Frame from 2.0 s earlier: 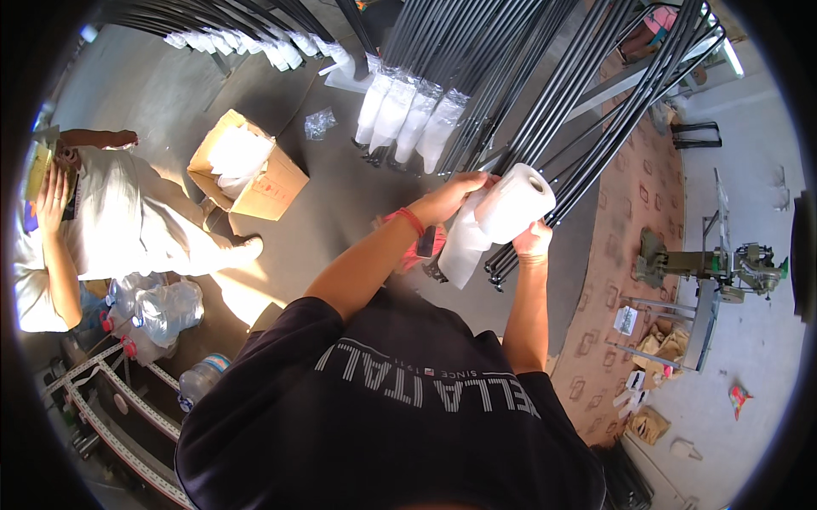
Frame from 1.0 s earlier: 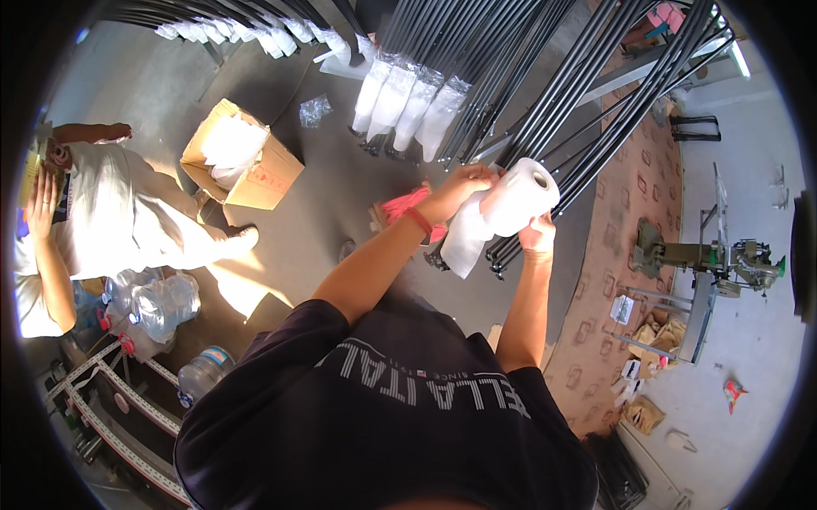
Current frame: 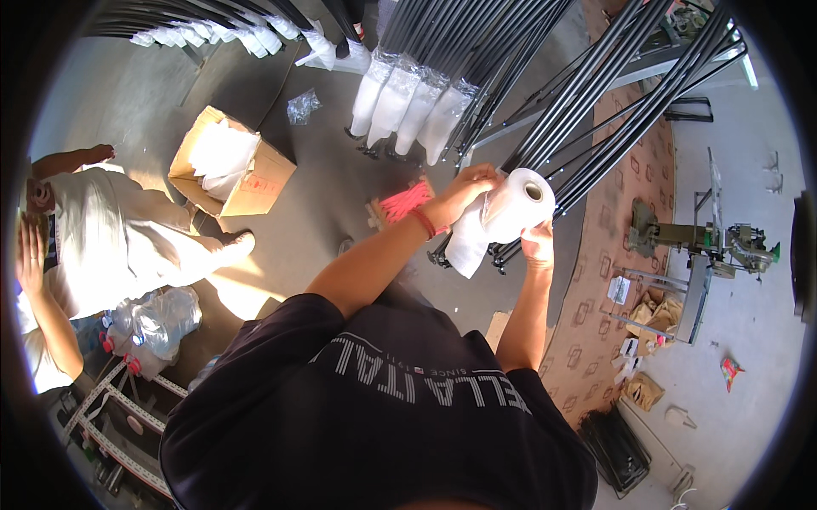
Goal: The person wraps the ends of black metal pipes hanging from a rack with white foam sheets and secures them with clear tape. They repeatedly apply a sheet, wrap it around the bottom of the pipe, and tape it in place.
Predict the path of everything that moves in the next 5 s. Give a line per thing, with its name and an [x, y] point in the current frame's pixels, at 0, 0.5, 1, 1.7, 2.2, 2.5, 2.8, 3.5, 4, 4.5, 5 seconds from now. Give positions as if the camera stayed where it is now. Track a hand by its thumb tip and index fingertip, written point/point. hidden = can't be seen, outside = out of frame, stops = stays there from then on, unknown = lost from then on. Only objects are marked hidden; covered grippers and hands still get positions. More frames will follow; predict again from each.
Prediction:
roll of clear wrapping film: [518, 205] [520, 204] [521, 207] [519, 199] [525, 205] [528, 206] [545, 216] [461, 125] [445, 129] [440, 148] [461, 150]
bundle of black pipes with foam-wrapped end: [549, 133] [553, 130] [552, 134] [561, 129] [572, 129] [567, 132] [549, 136] [505, 133] [497, 127] [494, 128] [503, 129]
left hand: [495, 184]/[500, 184] [495, 183]/[501, 184] [498, 168]/[502, 183] [495, 162]/[494, 164] [519, 175]/[524, 180] [517, 170]/[516, 182] [513, 167]/[508, 177] [482, 155]/[483, 172] [483, 161]/[464, 168] [458, 167]/[433, 126] [469, 171]/[448, 125]
right hand: [521, 232]/[528, 187] [524, 227]/[528, 188] [523, 229]/[532, 190] [519, 206]/[534, 187] [530, 208]/[541, 193] [537, 210]/[539, 194] [544, 208]/[563, 203] [485, 135]/[470, 131] [457, 120]/[439, 121] [453, 118]/[433, 116] [490, 167]/[476, 150]

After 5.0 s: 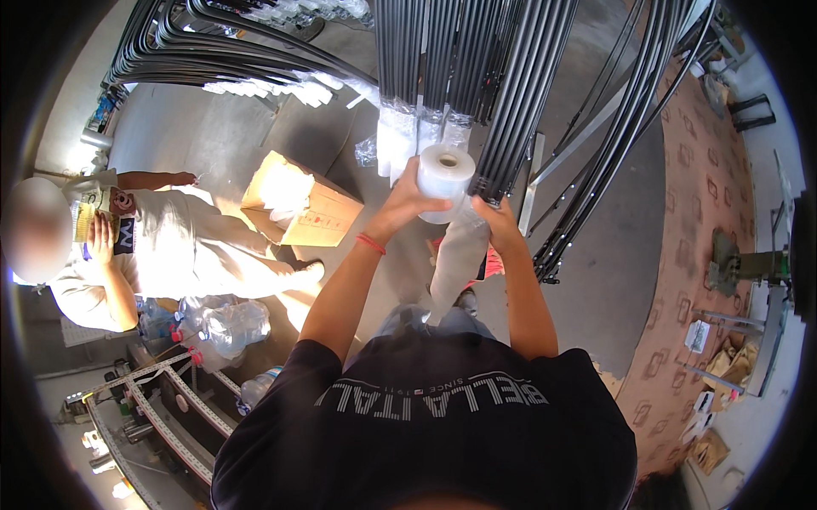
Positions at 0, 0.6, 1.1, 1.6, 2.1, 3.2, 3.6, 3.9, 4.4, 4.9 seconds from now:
roll of clear wrapping film: [444, 182] [442, 218] [504, 235] [522, 253] [559, 262] [503, 227] [503, 225] [486, 217] [456, 204] [426, 191]
bundle of black pipes with foam-wrapped end: [503, 156] [500, 151] [505, 157] [530, 170] [529, 175] [491, 168] [488, 167] [493, 163] [483, 150] [490, 153]
left hand: [449, 203]/[433, 159] [439, 258]/[440, 190] [495, 271]/[505, 209] [504, 216]/[512, 189] [516, 192]/[525, 207] [477, 202]/[488, 201] [464, 182]/[480, 197] [465, 175]/[477, 193] [448, 176]/[438, 175] [433, 219]/[430, 180]
right hand: [481, 197]/[472, 181] [472, 194]/[468, 176] [523, 228]/[515, 204] [537, 268]/[538, 237] [590, 270]/[574, 243] [501, 228]/[505, 211] [500, 228]/[511, 209] [473, 204]/[470, 191] [452, 182]/[433, 180] [467, 202]/[454, 194]

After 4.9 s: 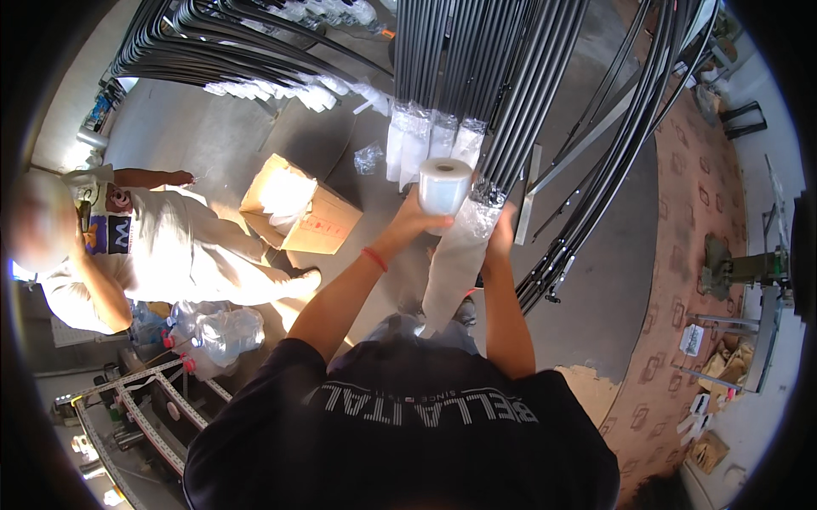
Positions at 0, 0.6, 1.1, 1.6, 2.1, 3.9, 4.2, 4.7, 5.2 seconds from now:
roll of clear wrapping film: [443, 193] [438, 198] [462, 211] [477, 229] [498, 243] [541, 252] [541, 253] [542, 255] [539, 260]
bundle of black pipes with foam-wrapped end: [503, 158] [518, 154] [530, 147] [524, 146] [515, 155] [536, 174] stops
left hand: [452, 220]/[446, 183] [439, 231]/[421, 188] [464, 248]/[431, 204] [475, 268]/[443, 222] [480, 268]/[471, 230] [501, 244]/[518, 214] [507, 247]/[519, 214] [512, 235]/[516, 222] [527, 210]/[515, 209]
right hand: [483, 205]/[468, 197] [488, 221]/[485, 206] [494, 216]/[494, 198] [501, 212]/[502, 201] [482, 248]/[506, 235] [561, 250]/[548, 240] [560, 250]/[546, 239] [562, 252]/[545, 241] [576, 259]/[547, 238]

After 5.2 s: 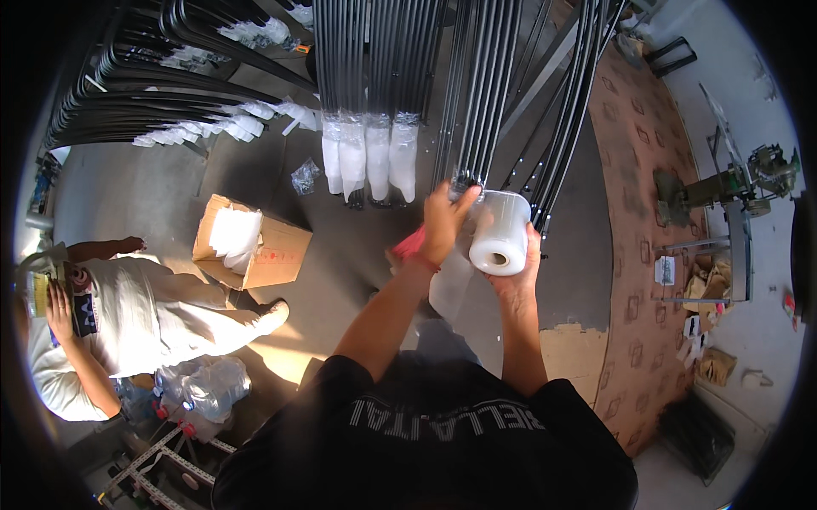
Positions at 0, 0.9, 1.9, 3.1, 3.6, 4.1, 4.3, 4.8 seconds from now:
roll of clear wrapping film: [500, 233] [533, 220] [452, 274] [422, 256] stops
bundle of black pipes with foam-wrapped end: [474, 153] [445, 139] [415, 138] [418, 94] stops
left hand: [476, 188]/[464, 190] [439, 200]/[427, 155] [425, 222]/[430, 206] [412, 281]/[416, 279] [307, 293]/[127, 236] unknown
right hand: [536, 223]/[503, 210] [567, 225]/[526, 199] [466, 261]/[456, 258] [417, 262]/[428, 253] [620, 288]/[688, 209] unknown

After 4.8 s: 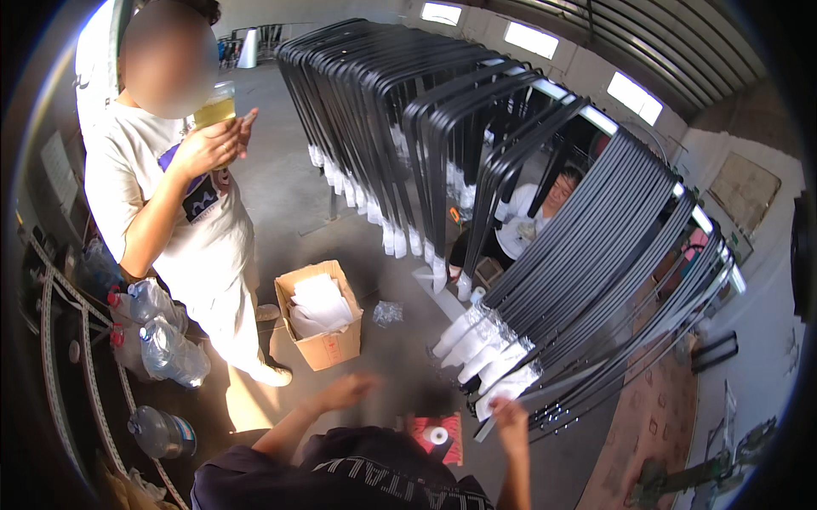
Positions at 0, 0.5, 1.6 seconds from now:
left hand: [370, 391]/[378, 381] [394, 390]/[397, 380] [307, 413]/[311, 411]
right hand: [501, 407]/[498, 402] [444, 378]/[438, 373] [473, 439]/[468, 438]

